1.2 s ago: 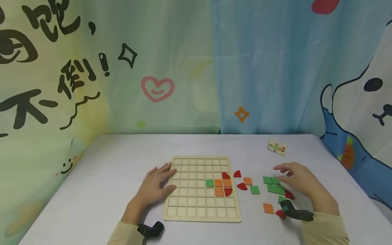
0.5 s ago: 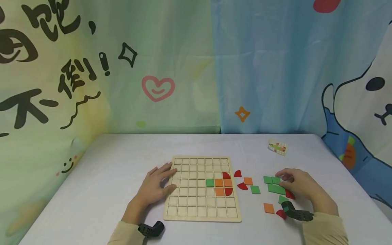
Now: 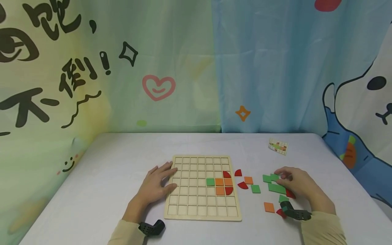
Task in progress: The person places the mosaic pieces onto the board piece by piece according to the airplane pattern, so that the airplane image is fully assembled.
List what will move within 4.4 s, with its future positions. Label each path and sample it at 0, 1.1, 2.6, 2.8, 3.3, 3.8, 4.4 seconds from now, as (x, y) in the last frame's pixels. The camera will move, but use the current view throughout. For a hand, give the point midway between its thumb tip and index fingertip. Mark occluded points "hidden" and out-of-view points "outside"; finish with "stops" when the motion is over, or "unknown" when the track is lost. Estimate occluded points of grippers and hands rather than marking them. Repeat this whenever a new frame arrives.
green square tile: (275, 177) (275, 174) (260, 166) (256, 166) (241, 166) (221, 175) (212, 186)
right hand: (278, 175) (278, 174) (265, 167) (261, 166) (246, 167) (228, 175) (218, 185)

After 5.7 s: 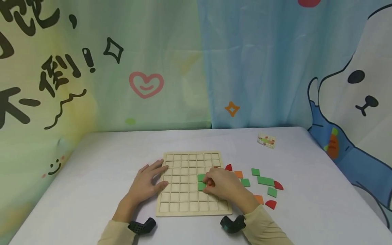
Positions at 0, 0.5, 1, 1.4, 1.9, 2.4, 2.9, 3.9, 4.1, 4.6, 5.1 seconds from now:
right hand: (209, 186) (208, 186) (207, 186) (214, 176) (248, 167) (266, 179) (268, 179) (271, 179) (271, 178) (270, 176) (268, 176)

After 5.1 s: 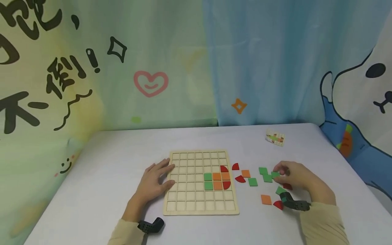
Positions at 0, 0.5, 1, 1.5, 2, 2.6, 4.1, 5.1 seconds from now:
green square tile: (276, 175) (275, 175) (274, 174) (271, 171) (271, 168) (264, 162) (202, 178) (199, 177)
right hand: (276, 175) (276, 175) (275, 174) (272, 170) (272, 168) (266, 162) (207, 176) (204, 176)

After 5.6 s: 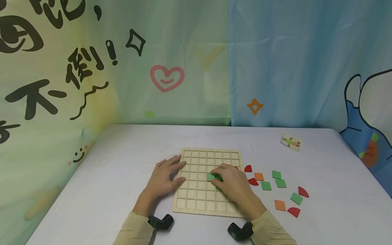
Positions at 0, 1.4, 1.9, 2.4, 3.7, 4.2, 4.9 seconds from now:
right hand: (215, 176) (216, 175) (216, 175) (215, 174) (242, 164) (283, 172) (277, 174)

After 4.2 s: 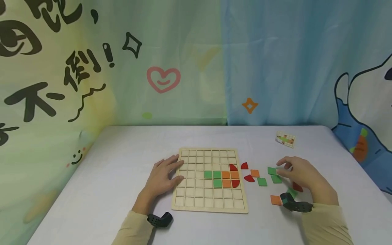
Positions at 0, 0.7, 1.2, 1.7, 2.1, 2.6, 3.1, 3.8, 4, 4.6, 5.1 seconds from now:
green square tile: (272, 171) (272, 171) (270, 172) (270, 172) (267, 172) (267, 171) (267, 166) (258, 156) (248, 154) (223, 152) (217, 160)
right hand: (278, 169) (273, 171) (271, 172) (272, 174) (270, 173) (270, 172) (269, 166) (261, 157) (252, 154) (228, 152) (221, 160)

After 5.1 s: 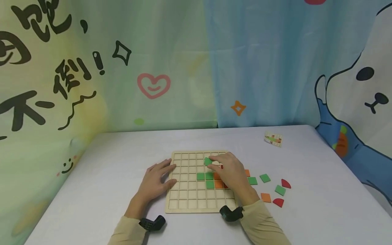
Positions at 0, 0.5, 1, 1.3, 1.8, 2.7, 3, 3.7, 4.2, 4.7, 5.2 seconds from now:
green square tile: (208, 161) (198, 171) (196, 175) (194, 178) stops
right hand: (213, 161) (203, 170) (200, 174) (198, 176) (198, 175) (197, 175) (197, 175) (197, 175) (197, 175) (198, 175) (205, 168)

